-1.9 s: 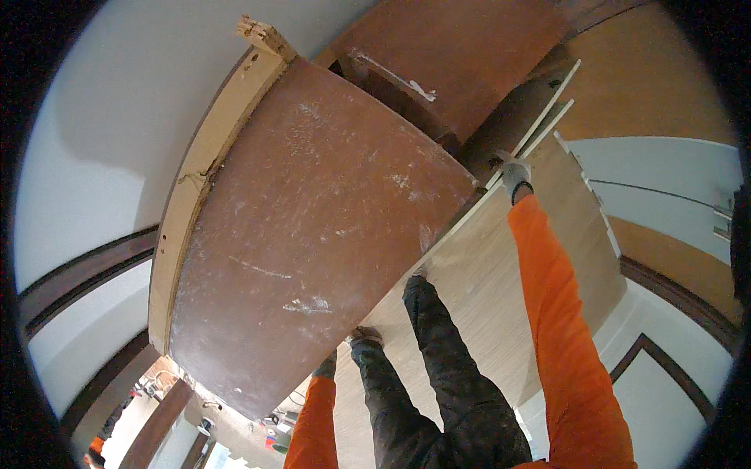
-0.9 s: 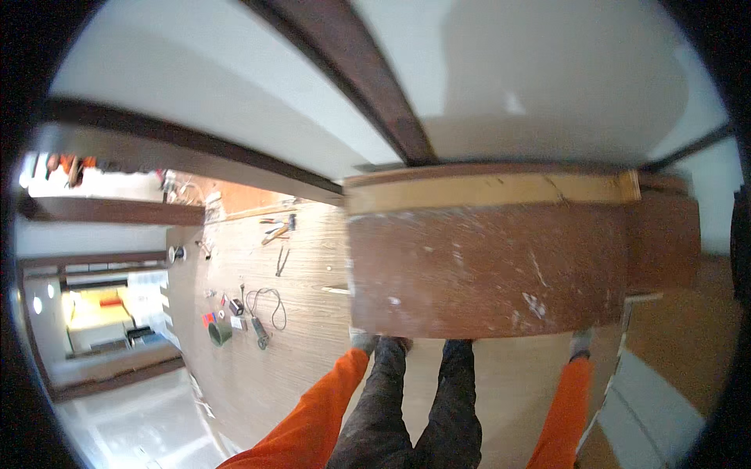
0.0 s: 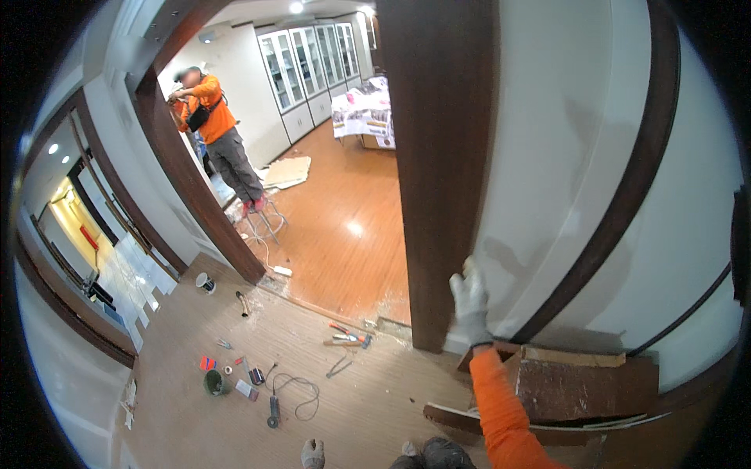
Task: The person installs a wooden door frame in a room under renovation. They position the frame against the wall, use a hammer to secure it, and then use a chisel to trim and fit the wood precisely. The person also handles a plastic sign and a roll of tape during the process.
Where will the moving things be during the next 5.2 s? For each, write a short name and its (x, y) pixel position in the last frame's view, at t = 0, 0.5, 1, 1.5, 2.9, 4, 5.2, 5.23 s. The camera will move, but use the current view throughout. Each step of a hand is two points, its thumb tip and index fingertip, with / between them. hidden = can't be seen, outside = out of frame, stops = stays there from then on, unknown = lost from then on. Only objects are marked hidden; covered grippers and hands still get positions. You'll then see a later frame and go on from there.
scraper with yellow and black handle: (344, 338) (344, 338) (344, 338) (344, 338) (331, 339) (295, 341) (320, 281) (324, 277)
left hand: (323, 441)/(316, 439) (365, 310)/(359, 302) (421, 234)/(412, 221) (292, 428)/(292, 432) (319, 353)/(321, 356) (315, 356)/(315, 360) (303, 316)/(308, 306) (304, 312)/(309, 302)
right hand: (456, 278)/(471, 263) (455, 189)/(493, 176) (456, 244)/(477, 224) (437, 403)/(437, 401) (342, 342)/(342, 337) (346, 332)/(350, 323) (340, 294)/(340, 296) (345, 289)/(345, 292)

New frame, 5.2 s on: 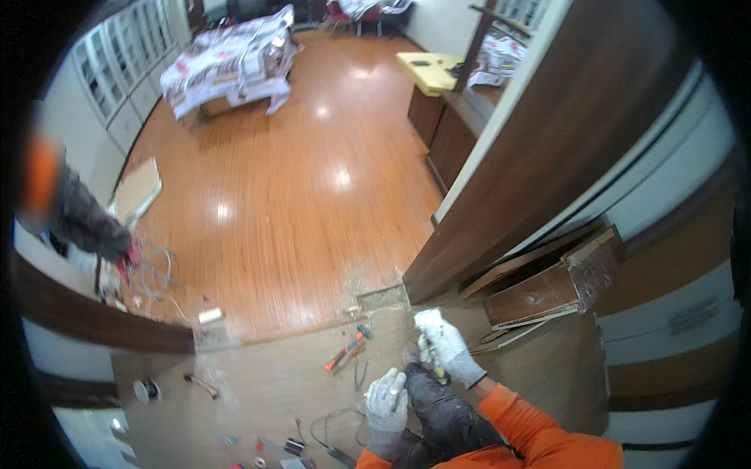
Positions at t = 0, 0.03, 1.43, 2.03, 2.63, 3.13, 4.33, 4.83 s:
scraper with yellow and black handle: (433, 340) (449, 333) (658, 125) (641, 114) (645, 130) (640, 140) (641, 139) (640, 129)
left hand: (404, 390)/(404, 375) (408, 386)/(407, 371) (604, 135)/(614, 95) (597, 124)/(611, 94) (588, 167)/(560, 72) (587, 166)/(558, 69) stops
right hand: (427, 327)/(419, 329) (443, 318)/(435, 320) (627, 150)/(619, 141) (618, 130)/(611, 124) (630, 153)/(623, 142) (623, 154)/(618, 138) (627, 146)/(620, 134) (626, 135)/(623, 121)

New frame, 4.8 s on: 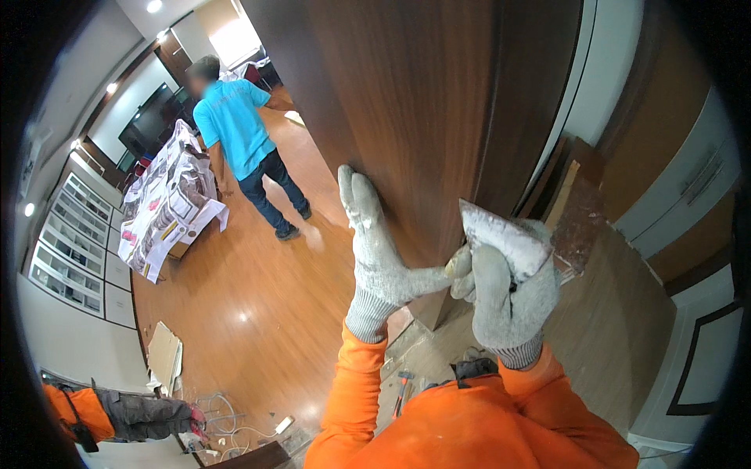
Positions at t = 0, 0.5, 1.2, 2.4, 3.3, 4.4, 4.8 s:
scraper with yellow and black handle: (498, 249) (534, 214) (518, 203) (497, 225) (452, 444) (496, 442) (491, 442)
left hand: (459, 261)/(358, 174) (442, 259)/(364, 204) (385, 333)/(335, 343) (384, 295)/(362, 288) (472, 447)/(451, 440) (491, 437)/(496, 440) (487, 436)/(490, 440)
right hand: (483, 250)/(474, 224) (517, 204)/(516, 179) (501, 206)/(494, 182) (487, 231)/(478, 223) (439, 448)/(433, 454) (401, 391)/(393, 388) (409, 392)/(403, 390)

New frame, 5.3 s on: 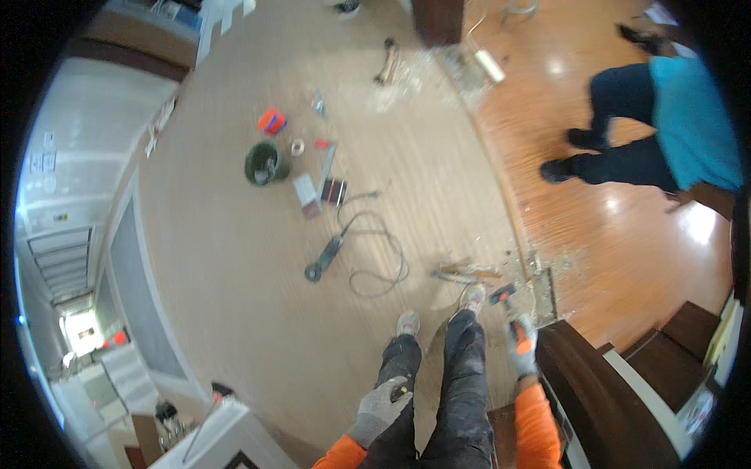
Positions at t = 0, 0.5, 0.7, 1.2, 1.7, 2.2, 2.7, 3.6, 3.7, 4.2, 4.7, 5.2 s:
scraper with yellow and black handle: (398, 393) outside outside outside hidden hidden hidden hidden hidden hidden hidden hidden
hammer with orange and black handle: (515, 322) outside outside hidden hidden hidden hidden hidden hidden hidden hidden hidden
left hand: (412, 393)/(403, 380) outside outside outside unknown
right hand: (508, 331)/(510, 319) outside outside unknown

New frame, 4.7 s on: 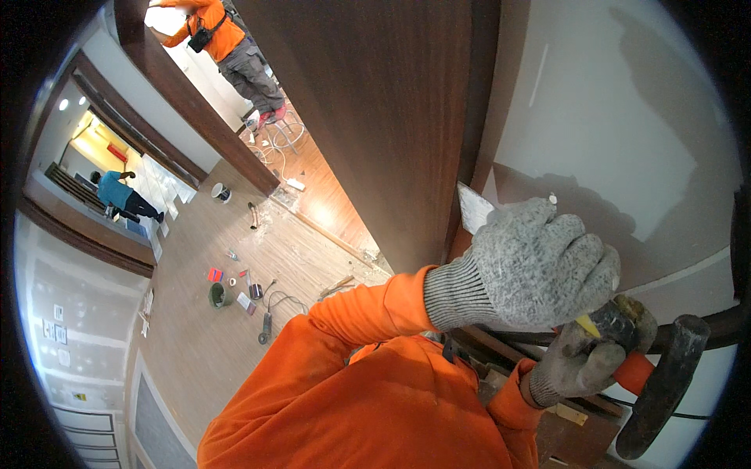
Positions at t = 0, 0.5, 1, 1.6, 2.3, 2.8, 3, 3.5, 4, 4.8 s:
scraper with yellow and black handle: (540, 266) (540, 267) (540, 267) (528, 293) (494, 346) (423, 349) (396, 353) (341, 345) (338, 342) (326, 303)
hammer with orange and black handle: (630, 372) (632, 378) (632, 380) (582, 414) (554, 411) (482, 377) (453, 370) (423, 378) (405, 360) (376, 354)
left hand: (572, 282)/(604, 259) (572, 286)/(606, 265) (568, 290)/(608, 264) (550, 298)/(570, 280) (495, 371)/(514, 352) (438, 374)/(435, 356) (409, 373)/(409, 360) (354, 350)/(352, 346) (345, 349)/(348, 348) (326, 308)/(331, 305)
right hand: (582, 341)/(623, 322) (586, 354)/(615, 327) (575, 360)/(618, 334) (550, 365)/(577, 352) (536, 405)/(563, 400) (454, 370)/(475, 369) (433, 369)/(446, 369) (413, 380)/(423, 388) (388, 353)/(404, 358) (374, 353)/(375, 357)

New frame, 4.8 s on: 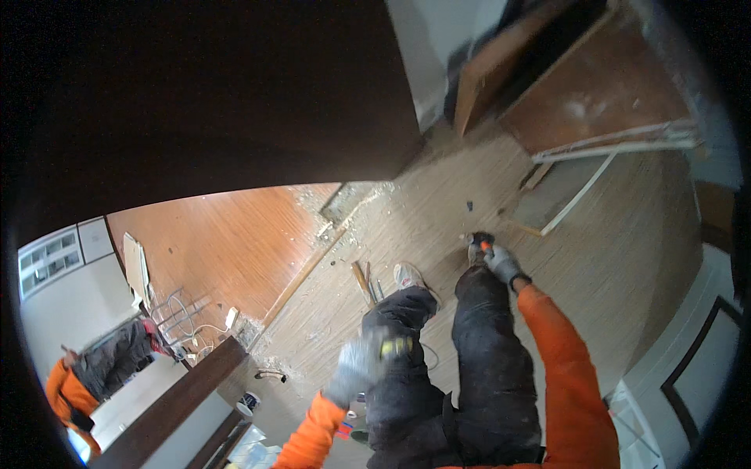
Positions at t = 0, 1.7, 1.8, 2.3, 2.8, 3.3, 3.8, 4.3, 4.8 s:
scraper with yellow and black handle: (381, 349) (395, 207) (395, 207) (398, 211) (390, 202) (342, 259) (337, 320) (396, 221) (402, 206)
small dark brown wood panel piece: hidden (407, 150) (407, 150) (410, 148) (417, 198) (365, 249) (322, 300) (321, 292) (321, 292)
left hand: (392, 352)/(387, 337) (394, 212)/(398, 195) (394, 212)/(398, 196) (395, 217)/(400, 200) (399, 208)/(393, 194) (353, 253)/(352, 259) (323, 313)/(326, 312) (409, 220)/(406, 213) (409, 214)/(411, 200)
right hand: (484, 253)/(490, 250) (413, 144)/(423, 128) (413, 143)/(422, 127) (417, 149)/(428, 139) (427, 195)/(434, 192) (427, 202)/(425, 202) (444, 169)/(441, 169) (411, 211)/(407, 199) (422, 209)/(420, 197)

